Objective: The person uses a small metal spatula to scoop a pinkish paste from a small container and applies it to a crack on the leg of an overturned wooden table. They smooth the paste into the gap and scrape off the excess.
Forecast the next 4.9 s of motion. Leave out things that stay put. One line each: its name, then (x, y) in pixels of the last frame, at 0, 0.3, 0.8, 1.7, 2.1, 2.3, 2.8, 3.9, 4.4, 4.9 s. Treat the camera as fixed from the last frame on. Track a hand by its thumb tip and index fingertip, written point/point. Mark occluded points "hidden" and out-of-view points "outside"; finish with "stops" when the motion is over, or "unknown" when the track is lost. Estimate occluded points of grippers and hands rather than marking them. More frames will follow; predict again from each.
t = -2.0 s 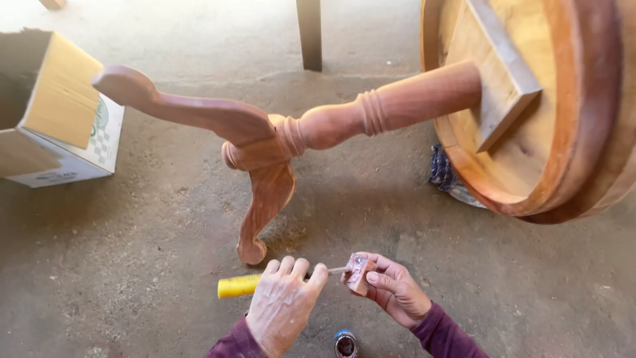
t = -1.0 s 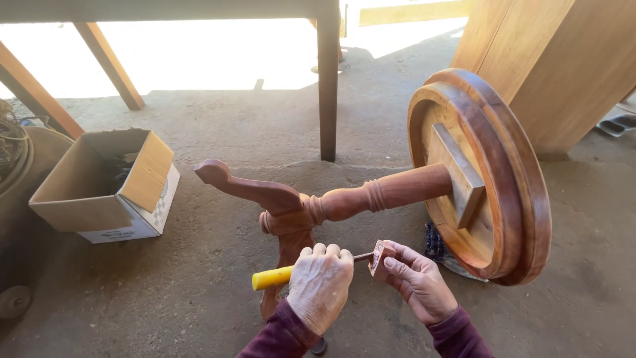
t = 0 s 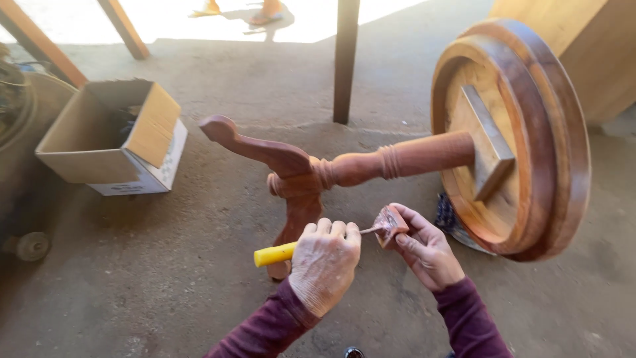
yellow-handled metal spatula: (281, 253) (280, 255) (285, 254) (286, 253) (286, 253) (289, 255) (286, 255) (296, 257) (299, 257) (285, 251)
small wooden block with pink paste: (390, 226) (390, 225) (388, 226) (388, 223) (390, 223) (391, 224) (395, 217) (405, 208) stops
left hand: (348, 247)/(348, 234) (347, 249)/(347, 229) (350, 252)/(350, 235) (349, 245)/(350, 232) (350, 243)/(347, 229) (352, 245)/(350, 230) (350, 247)/(350, 238) (364, 233)/(379, 209) (367, 234)/(380, 209) (355, 234)/(372, 214)
right hand: (400, 235)/(392, 206) (401, 235)/(392, 206) (395, 234)/(389, 208) (396, 232)/(393, 205) (400, 237)/(394, 204) (400, 237)/(395, 204) (394, 230)/(403, 198) (426, 207)/(412, 199) (427, 205)/(410, 198) (427, 205)/(405, 200)

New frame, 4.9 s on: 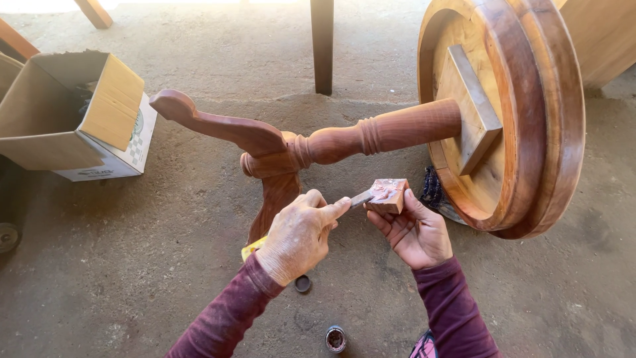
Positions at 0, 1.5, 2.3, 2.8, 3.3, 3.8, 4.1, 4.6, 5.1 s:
yellow-handled metal spatula: (255, 248) (250, 236) (240, 274) (234, 301) (218, 311) (226, 291) (230, 283) (225, 270) (224, 268)
small wooden block with pink paste: (387, 195) (367, 204) (371, 210) (362, 218) (358, 198) (359, 208) (355, 207) (359, 205) (352, 210)
left hand: (333, 226)/(350, 203) (319, 231)/(329, 207) (313, 250)/(336, 215) (307, 260)/(326, 226) (299, 254)/(313, 214) (302, 248)/(320, 211) (302, 245)/(319, 208) (295, 243)/(311, 211) (304, 235)/(296, 236)
right hand: (413, 189)/(389, 185) (375, 213)/(374, 184) (380, 224)/(404, 174) (375, 233)/(412, 157) (372, 208)/(408, 122) (374, 220)/(364, 181) (368, 222)/(360, 181) (369, 218)/(366, 181) (361, 215)/(352, 187)

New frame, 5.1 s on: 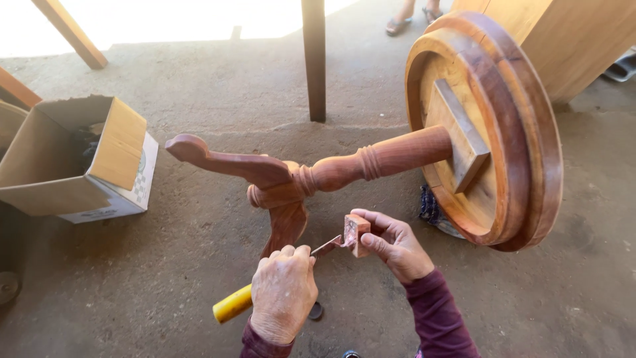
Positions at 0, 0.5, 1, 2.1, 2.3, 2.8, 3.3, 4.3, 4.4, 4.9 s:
yellow-handled metal spatula: (238, 300) (241, 297) (241, 297) (246, 300) (251, 301) (239, 297) (247, 297) (251, 287) (248, 291) (251, 293)
left hand: (312, 262)/(305, 263) (310, 264)/(309, 258) (307, 265)/(307, 259) (311, 268)/(309, 268) (317, 266)/(312, 270) (312, 253)/(312, 251) (311, 256)/(318, 235) (319, 261)/(330, 240) (317, 260)/(326, 237) (317, 269)/(330, 248)
right hand: (365, 239)/(353, 212) (361, 241)/(352, 216) (368, 231)/(354, 215) (361, 235)/(345, 221) (356, 236)/(346, 217) (358, 231)/(346, 219) (374, 212)/(350, 221) (382, 211)/(357, 214) (378, 212)/(355, 215) (371, 218)/(355, 219)

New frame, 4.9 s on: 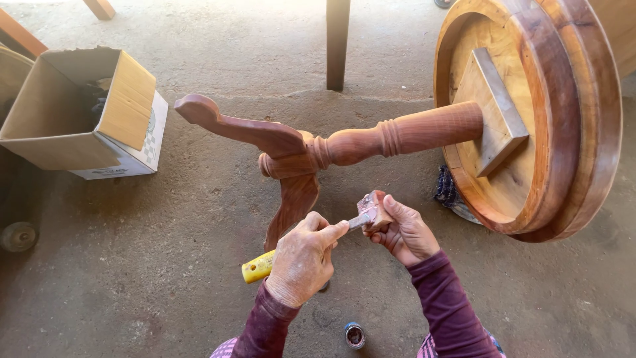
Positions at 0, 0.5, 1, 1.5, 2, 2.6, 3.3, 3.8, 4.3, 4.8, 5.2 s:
yellow-handled metal spatula: (262, 266) (261, 271) (259, 272) (213, 293) (191, 302) (236, 287) (270, 286) (275, 283) (268, 276) (270, 273) (273, 270)
small wooden block with pink paste: (375, 212) (370, 212) (373, 214) (348, 185) (320, 173) (368, 214) (383, 208) (376, 207) (370, 215) stops
left hand: (332, 246)/(347, 225) (331, 241)/(344, 220) (333, 248)/(347, 230) (300, 242)/(310, 213) (280, 242)/(283, 212) (319, 259)/(329, 229) (340, 245)/(345, 217) (340, 238)/(347, 209) (333, 240)/(338, 214) (336, 244)/(343, 219) (337, 238)/(343, 211)
right hand: (392, 196)/(373, 197) (384, 200)/(366, 198) (384, 203)/(368, 201) (355, 179)/(382, 106) (323, 171)/(347, 76) (377, 232)/(369, 192) (380, 231)/(392, 193) (370, 231)/(387, 196) (374, 238)/(376, 202) (374, 233)/(378, 199) (373, 233)/(376, 197)

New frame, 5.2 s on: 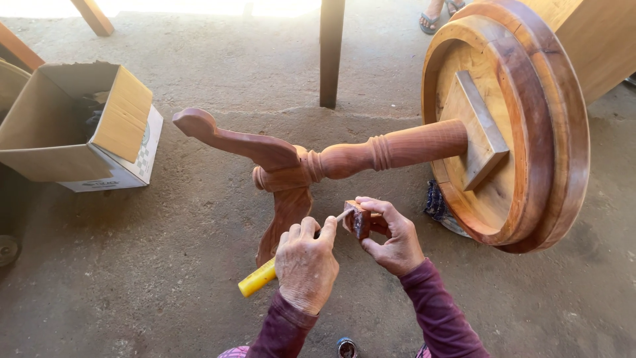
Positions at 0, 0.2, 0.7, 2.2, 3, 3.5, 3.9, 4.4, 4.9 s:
yellow-handled metal spatula: (262, 275) (265, 277) (262, 281) (344, 221) (258, 272) (256, 284) (256, 283) (257, 285) (260, 288)
small wooden block with pink paste: (357, 220) (358, 216) (354, 222) (366, 207) (367, 215) (363, 212) (360, 216) stops
left hand: (325, 243)/(331, 218) (328, 252)/(335, 225) (321, 250)/(324, 224) (336, 244)/(348, 219) (320, 242)/(336, 217) (324, 240)/(326, 219) (323, 242)/(327, 220) (322, 243)/(325, 221) (327, 246)/(330, 223)
right hand: (359, 239)/(362, 204) (359, 235)/(366, 202) (359, 242)/(358, 208) (384, 203)/(365, 196) (380, 203)/(365, 195) (374, 215)/(359, 193) (369, 224)/(354, 200) stops

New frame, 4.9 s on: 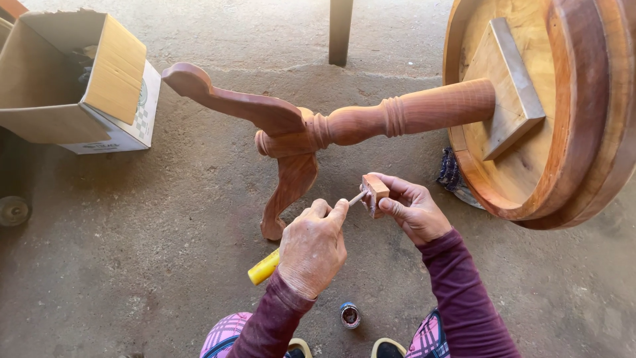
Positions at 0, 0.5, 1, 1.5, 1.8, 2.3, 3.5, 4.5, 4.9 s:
yellow-handled metal spatula: (267, 266) (263, 262) (266, 258) (264, 262) (263, 263) (263, 253) (260, 258) (272, 248) (288, 246)
small wooden block with pink paste: (375, 195) (375, 194) (379, 189) (373, 195) (374, 193) (378, 190) (373, 197) (379, 182) (387, 183)
left hand: (340, 225)/(345, 200) (335, 221)/(342, 198) (340, 229)/(351, 207) (335, 226)/(341, 199) (336, 226)/(343, 203) (334, 229)/(347, 202) (329, 229)/(336, 199) (338, 219)/(351, 190) (349, 224)/(366, 199)
right hand: (383, 202)/(370, 177) (386, 201)/(368, 176) (391, 192)/(372, 174) (384, 198)/(366, 177) (386, 196)/(367, 179) (396, 183)/(374, 181) (383, 204)/(368, 177) (396, 205)/(392, 158) (405, 199)/(396, 158)

